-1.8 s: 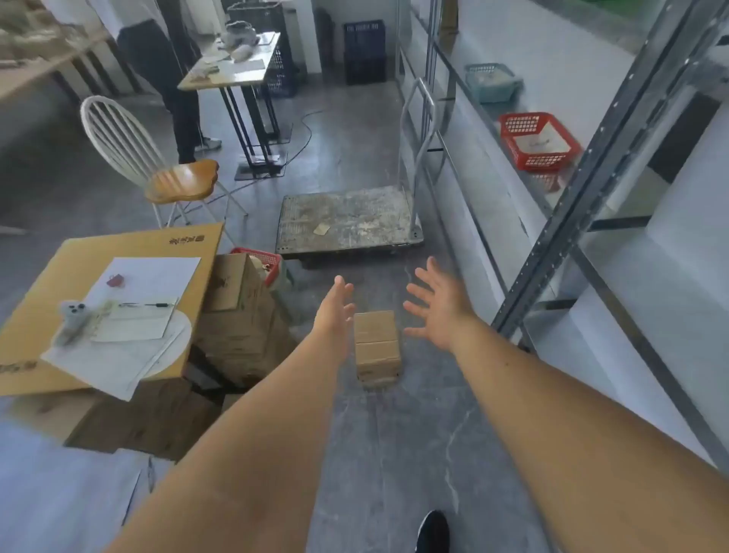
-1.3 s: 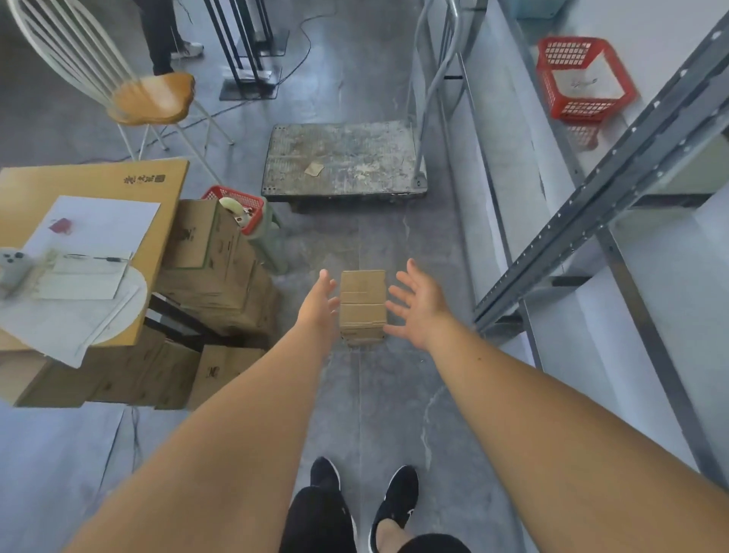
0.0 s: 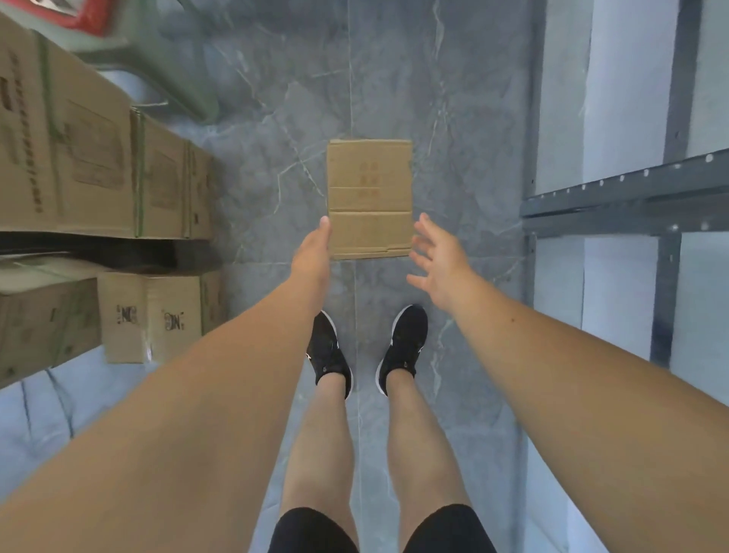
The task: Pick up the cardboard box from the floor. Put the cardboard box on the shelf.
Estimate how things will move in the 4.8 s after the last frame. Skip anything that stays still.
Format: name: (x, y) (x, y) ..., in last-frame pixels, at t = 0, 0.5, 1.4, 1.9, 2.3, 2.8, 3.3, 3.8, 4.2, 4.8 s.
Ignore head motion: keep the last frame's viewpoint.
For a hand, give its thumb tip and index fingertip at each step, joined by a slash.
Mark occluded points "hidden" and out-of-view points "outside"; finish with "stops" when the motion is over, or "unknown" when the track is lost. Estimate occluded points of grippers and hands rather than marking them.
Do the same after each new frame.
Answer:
cardboard box with shipping label and handwritten note: (369, 198) (369, 198) (369, 200) (391, 80) outside hidden hidden hidden hidden hidden
left hand: (325, 217)/(328, 228) (334, 200)/(325, 208) (321, 184)/(327, 198) (318, 42)/(321, 73) outside unknown
right hand: (415, 216)/(411, 228) (404, 191)/(410, 193) (394, 187)/(406, 185) (430, 52)/(433, 64) outside unknown

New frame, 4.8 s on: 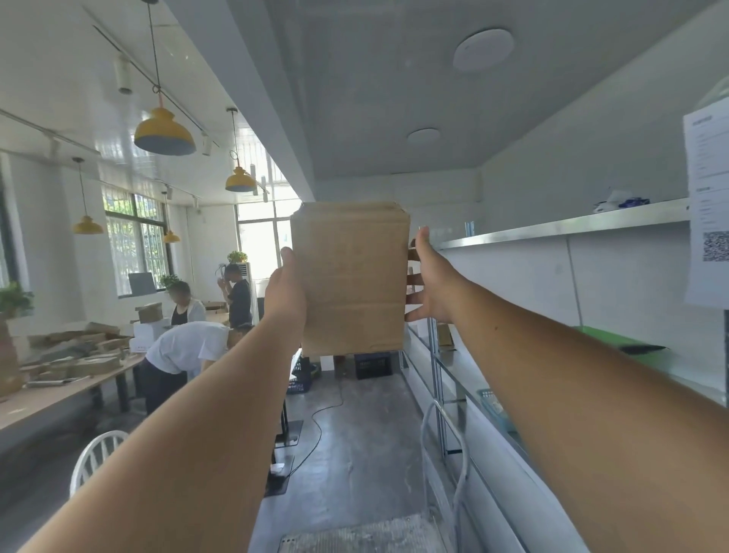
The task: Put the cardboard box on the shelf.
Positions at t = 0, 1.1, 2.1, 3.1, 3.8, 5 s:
cardboard box with shipping label and handwritten note: (351, 279) (362, 282) (378, 306) (353, 316) (364, 318) (387, 302)
left hand: (285, 257)/(286, 279) (289, 273)/(313, 294) (317, 292)/(324, 294) (303, 322)/(306, 305) (274, 301)/(308, 312) (306, 338)/(312, 314)
right hand: (420, 228)/(396, 258) (426, 235)/(399, 275) (421, 251)/(407, 282) (378, 343)/(385, 314) (410, 323)/(442, 297) (430, 325)/(435, 306)

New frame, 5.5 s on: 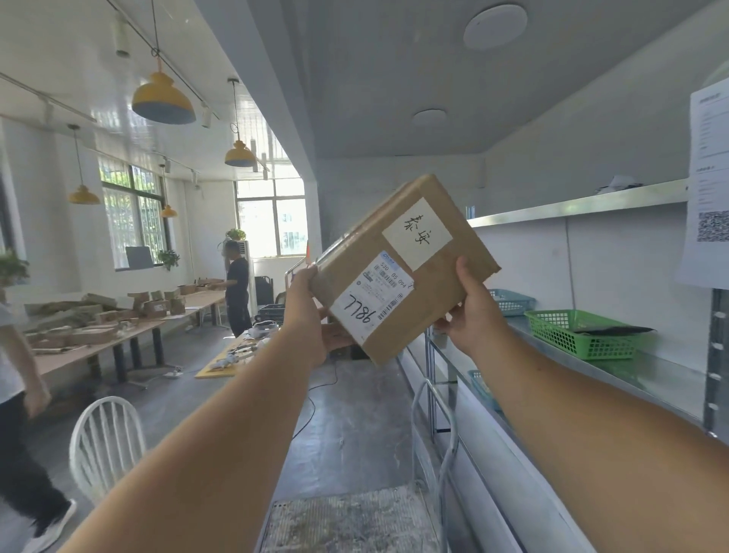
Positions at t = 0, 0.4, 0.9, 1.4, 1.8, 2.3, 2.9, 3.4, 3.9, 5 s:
cardboard box with shipping label and handwritten note: (402, 268) (386, 263) (382, 265) (374, 273) (375, 289) (383, 300) (410, 318) (521, 343) outside hidden
left hand: (313, 266)/(335, 288) (327, 324)/(329, 303) (321, 282)/(335, 281) (311, 272)/(336, 279) (313, 279)/(347, 291) (317, 288)/(352, 297) (348, 310)/(378, 314) (439, 324)/(470, 332) (603, 393)/(690, 427) unknown
right hand: (456, 259)/(449, 266) (429, 256)/(416, 265) (440, 264)/(415, 277) (425, 262)/(403, 275) (419, 269)/(403, 282) (428, 282)/(410, 289) (457, 301)/(443, 313) (594, 330)/(563, 344) outside unknown

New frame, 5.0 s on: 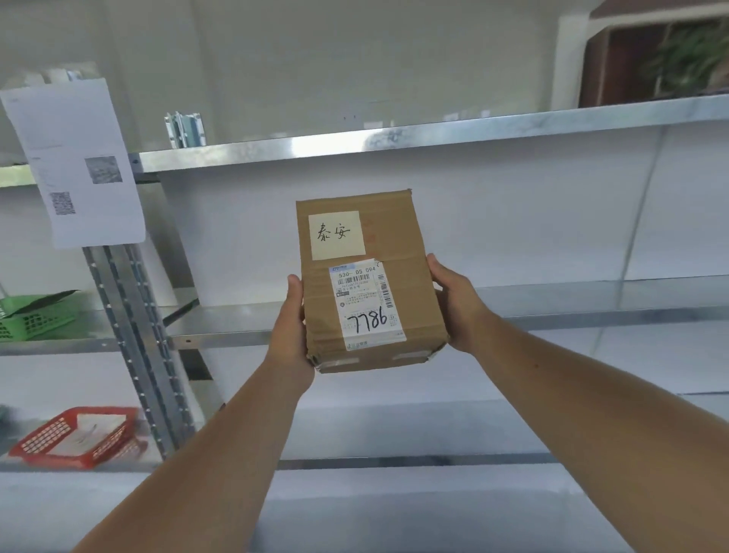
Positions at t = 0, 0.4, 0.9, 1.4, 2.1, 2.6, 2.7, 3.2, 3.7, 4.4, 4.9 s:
cardboard box with shipping label and handwritten note: (368, 282) (496, 280) (710, 284) outside outside outside outside outside outside outside outside
left hand: (294, 274)/(333, 281) (429, 270)/(454, 280) (658, 273)/(691, 280) outside outside outside outside outside outside outside outside
right hand: (423, 253)/(397, 273) (572, 258)/(530, 279) outside outside outside outside outside outside outside outside outside

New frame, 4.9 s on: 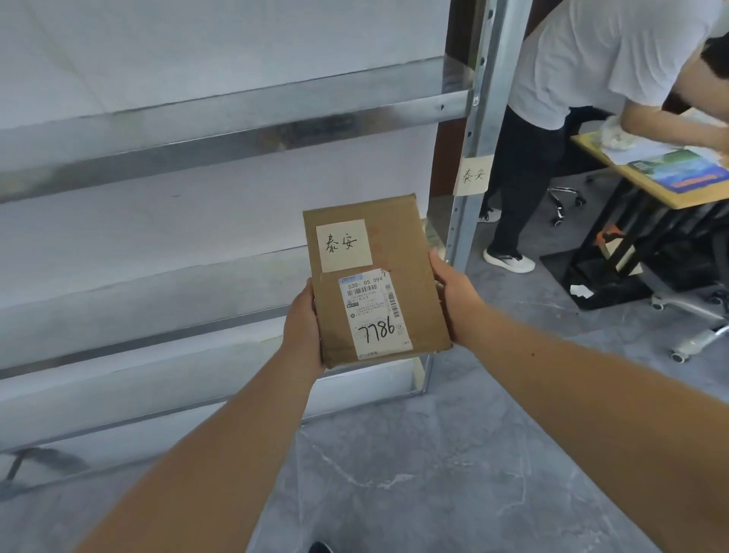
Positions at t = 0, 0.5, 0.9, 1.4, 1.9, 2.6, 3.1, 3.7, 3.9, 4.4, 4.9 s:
cardboard box with shipping label and handwritten note: (376, 282) (359, 271) (350, 270) (350, 267) (347, 261) (330, 249) (325, 243) stops
left hand: (316, 281)/(347, 281) (310, 268)/(337, 272) (300, 258)/(325, 265) (280, 250)/(308, 273) (291, 253)/(300, 267) (326, 265)/(278, 250) (276, 244)/(284, 241) (303, 258)/(267, 231) (291, 255)/(247, 235) (178, 265)/(161, 252) outside
right hand: (427, 251)/(404, 273) (401, 246)/(387, 265) (394, 243)/(375, 266) (387, 243)/(379, 266) (376, 247)/(378, 274) (359, 250)/(370, 272) (344, 256)/(353, 278) (334, 279)/(340, 290) (328, 282)/(333, 296) (226, 274)/(231, 294) outside

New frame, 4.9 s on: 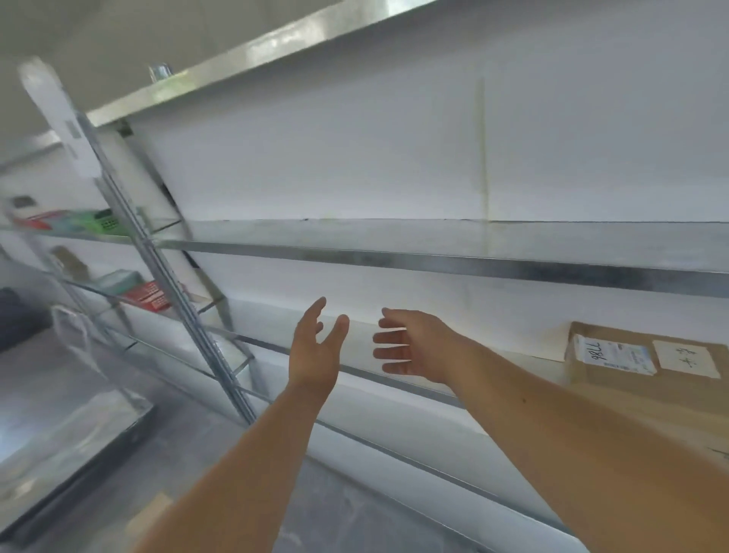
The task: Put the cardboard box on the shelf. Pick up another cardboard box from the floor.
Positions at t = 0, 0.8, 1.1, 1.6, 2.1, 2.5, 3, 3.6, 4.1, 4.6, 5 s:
left hand: (341, 312)/(325, 295) (98, 292)/(93, 285) (37, 299)/(44, 299) (3, 326)/outside outside outside outside (19, 424)/(18, 439) (62, 475)/(64, 492) (110, 504)/(113, 519) (131, 524)/(134, 539)
right hand: (382, 314)/(377, 330) (153, 264)/(162, 271) (97, 283)/(113, 272) (66, 306)/(77, 297) (49, 348)/(63, 341) (14, 364)/(33, 358) (43, 379)/(57, 375) (64, 393)/(83, 394) (89, 436)/(108, 435) (134, 477)/(148, 475) (149, 503)/(166, 500)

